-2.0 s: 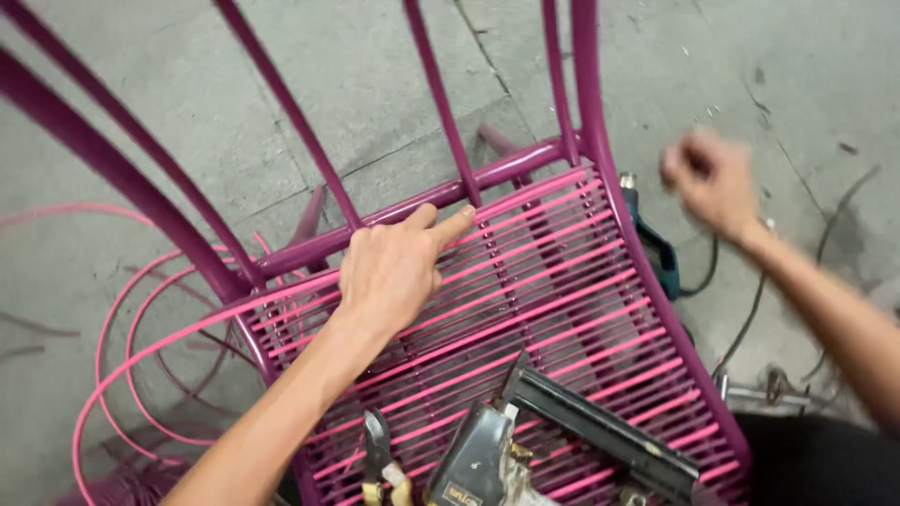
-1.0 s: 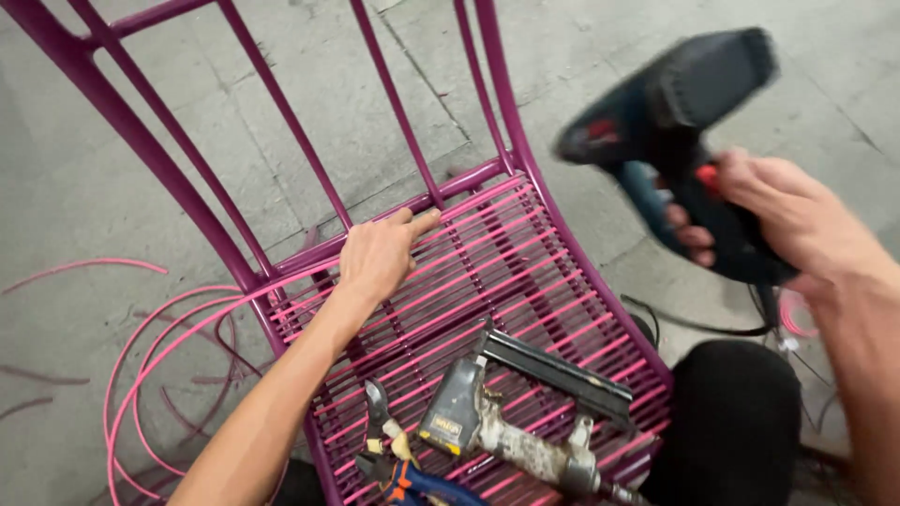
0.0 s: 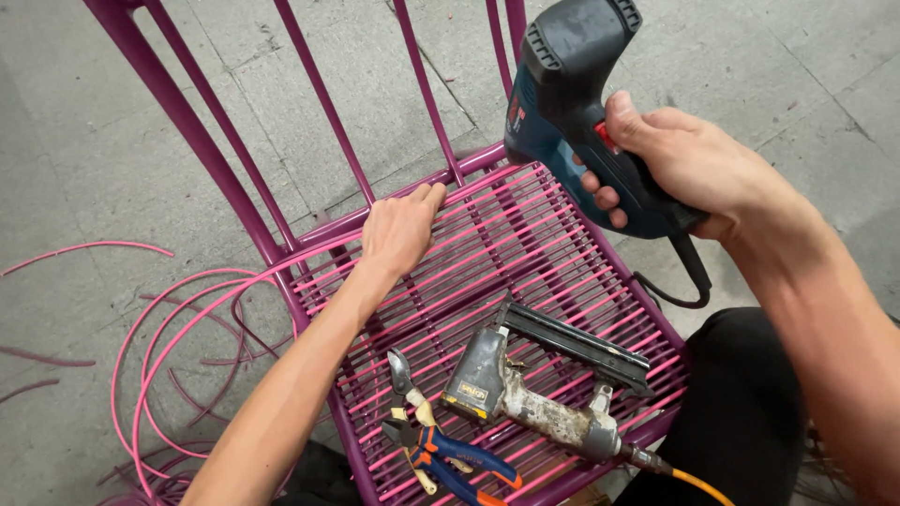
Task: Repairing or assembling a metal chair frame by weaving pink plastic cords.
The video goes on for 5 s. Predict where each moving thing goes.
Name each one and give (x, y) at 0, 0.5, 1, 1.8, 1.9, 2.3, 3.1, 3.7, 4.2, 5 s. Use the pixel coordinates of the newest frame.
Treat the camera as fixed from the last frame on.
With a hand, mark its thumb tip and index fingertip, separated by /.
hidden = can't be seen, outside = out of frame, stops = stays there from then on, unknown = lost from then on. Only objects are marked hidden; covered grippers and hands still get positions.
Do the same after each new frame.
blue and black heat gun: (584, 124) (537, 137) (529, 150) (570, 155) (577, 157) (607, 168) (616, 164) (632, 156) (619, 162) (680, 98)
long pink plastic cord: (267, 273) (269, 276) (264, 273) (272, 272) (275, 275) (272, 274) (283, 276) stops
right hand: (611, 90)/(586, 165) (574, 109)/(554, 187) (555, 136)/(547, 204) (595, 141)/(575, 205) (594, 141)/(575, 200) (613, 146)/(590, 204) (629, 145)/(596, 207) (639, 149)/(608, 202) (644, 143)/(599, 206) (691, 155)/(691, 125)

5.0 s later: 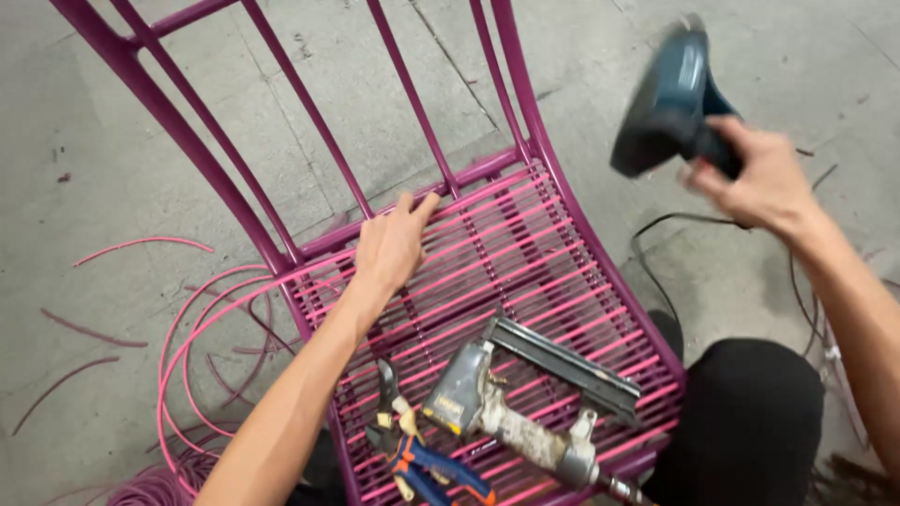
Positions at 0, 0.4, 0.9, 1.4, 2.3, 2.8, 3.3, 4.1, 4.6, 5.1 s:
blue and black heat gun: (678, 112) (616, 235) (607, 263) stops
grey pneumatic staple gun: (523, 408) (523, 408) (523, 408) (523, 408) (523, 408) (523, 408) (518, 341) (510, 219) stops
long pink plastic cord: (273, 282) (263, 281) (259, 283) (261, 287) (262, 275) (256, 283) (250, 289) (245, 286) stops
left hand: (416, 236)/(434, 204) (410, 245)/(451, 199) (403, 249)/(447, 208) (437, 231)/(450, 207) (433, 241)/(445, 210) (432, 232)/(442, 209) (428, 227)/(434, 212) (418, 237)/(433, 198) stops
right hand: (691, 174)/(694, 141) (623, 267)/(626, 243) (517, 201)/(492, 190) (485, 196)/(475, 191) (488, 196)/(457, 188) (507, 292)/(481, 249) unknown

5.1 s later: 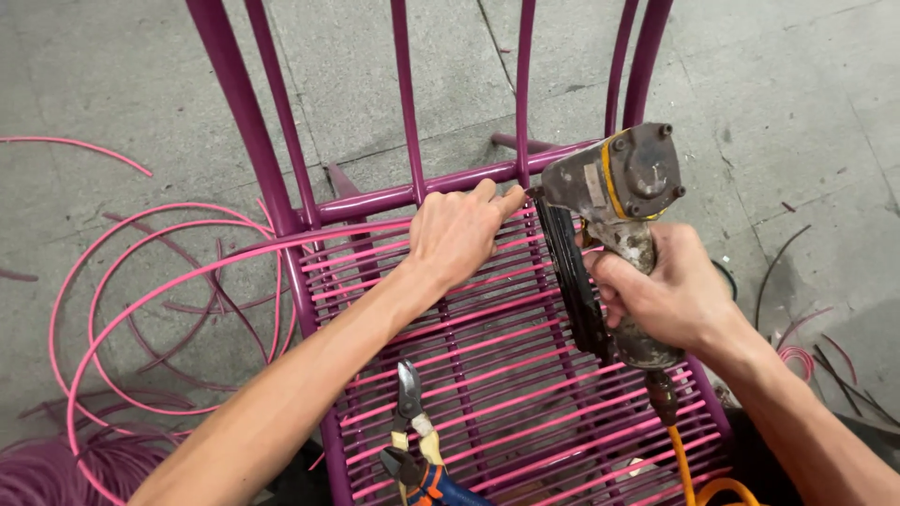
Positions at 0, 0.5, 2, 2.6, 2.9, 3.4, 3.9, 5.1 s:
grey pneumatic staple gun: (613, 239) (620, 235) (551, 419) (576, 404) (576, 404) (576, 404) (576, 404) (583, 367)
long pink plastic cord: (274, 243) (276, 245) (298, 268) (287, 267) (299, 259) (300, 249) (296, 252) (293, 236)
left hand: (494, 228)/(522, 187) (495, 234)/(521, 191) (498, 219)/(495, 205) (401, 240)/(429, 219) (405, 259)/(435, 217) (405, 251)/(430, 215) (399, 256)/(429, 216) (403, 241)/(428, 204)
right hand: (597, 262)/(589, 268) (601, 258)/(593, 266) (558, 376)/(545, 354) (521, 219)/(509, 211) (481, 219)/(465, 206) (491, 222)/(458, 202) (495, 238)/(464, 201) (524, 447)/(540, 328)

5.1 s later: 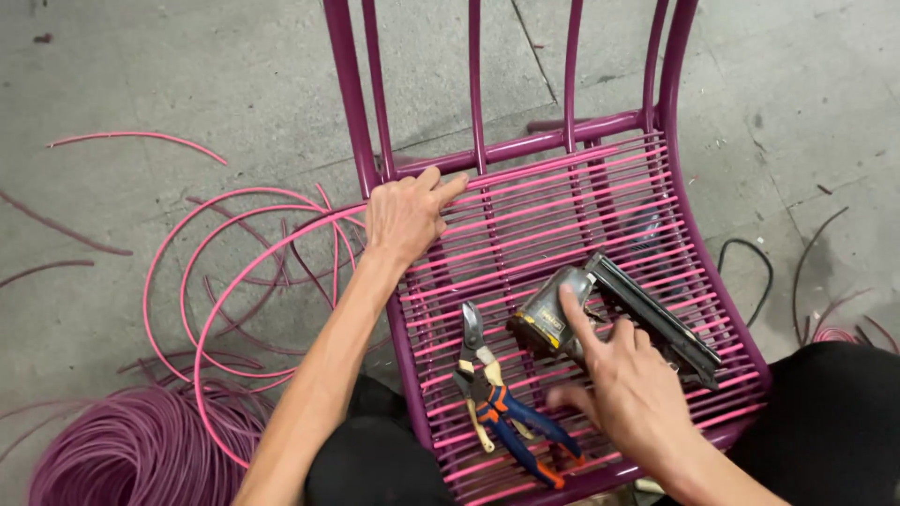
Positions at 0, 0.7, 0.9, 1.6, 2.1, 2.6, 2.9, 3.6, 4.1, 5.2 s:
grey pneumatic staple gun: (605, 323) (552, 207) (547, 204) (531, 205) (527, 214) (523, 207) (521, 207) (515, 208) (504, 206) (499, 208)
right hand: (555, 385)/(565, 281) (521, 205)/(523, 207) (518, 206)/(521, 208) (505, 207)/(509, 215) stops

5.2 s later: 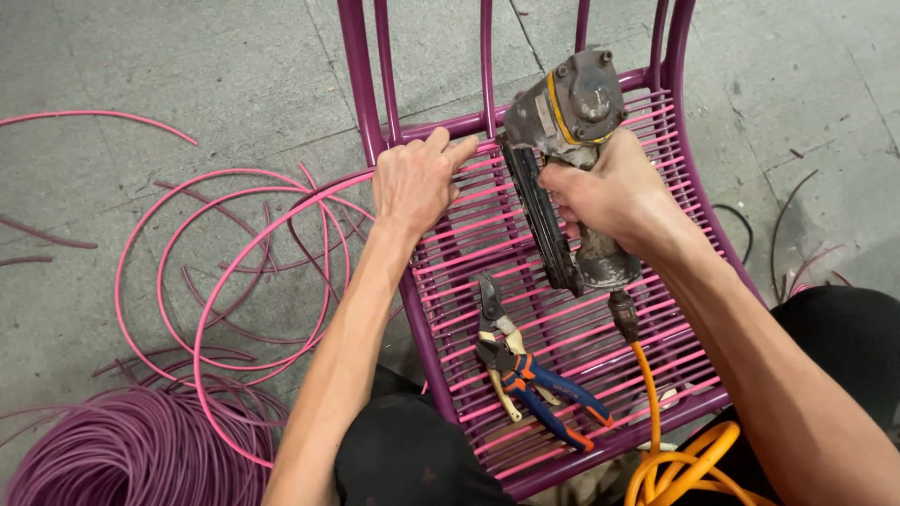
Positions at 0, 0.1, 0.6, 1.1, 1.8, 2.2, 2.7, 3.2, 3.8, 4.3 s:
grey pneumatic staple gun: (570, 166) (569, 165) (567, 165) (650, 231) (617, 279) (647, 286) stops
long pink plastic cord: (357, 177) (357, 177) (357, 176) (358, 182) (356, 186) (350, 190) (289, 227) (279, 183) (277, 197) (276, 205)
left hand: (450, 178)/(473, 141) (449, 178)/(473, 142) (452, 176)/(474, 143) (446, 178)/(475, 147) (452, 155)/(457, 149) (442, 168)/(454, 147) (372, 202)/(406, 170) (375, 210)/(412, 186) (376, 198)/(411, 182) (378, 197)/(409, 180)
right hand: (541, 173)/(545, 185) (540, 172)/(544, 184) (546, 174)/(549, 185) (622, 242)/(627, 234) (594, 268)/(621, 237) (490, 158)/(484, 142) (489, 161)/(484, 150) (465, 182)/(436, 165) (453, 176)/(434, 163) (610, 118)/(589, 108)

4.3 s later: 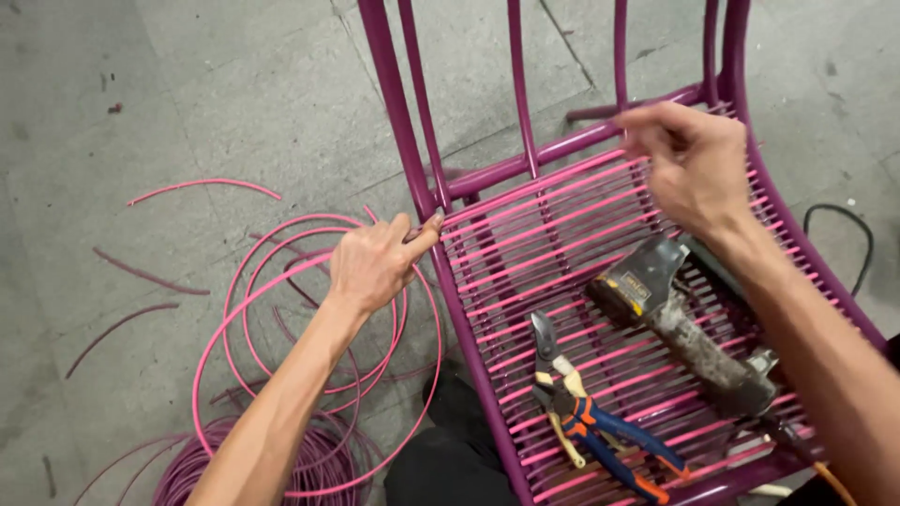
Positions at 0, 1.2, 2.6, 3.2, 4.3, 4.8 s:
long pink plastic cord: (321, 259) (325, 279) (354, 235) (360, 252) (337, 268) (333, 265)
left hand: (412, 238)/(439, 219) (403, 255)/(441, 216) (370, 221)/(390, 226) (412, 238)/(415, 252) (421, 248)/(441, 221) (423, 239)/(437, 219)
right hand: (642, 132)/(616, 126) (481, 214)/(467, 206) (478, 214)/(472, 207) (477, 215)/(471, 213) (477, 216)/(461, 206) (586, 303)/(603, 221)

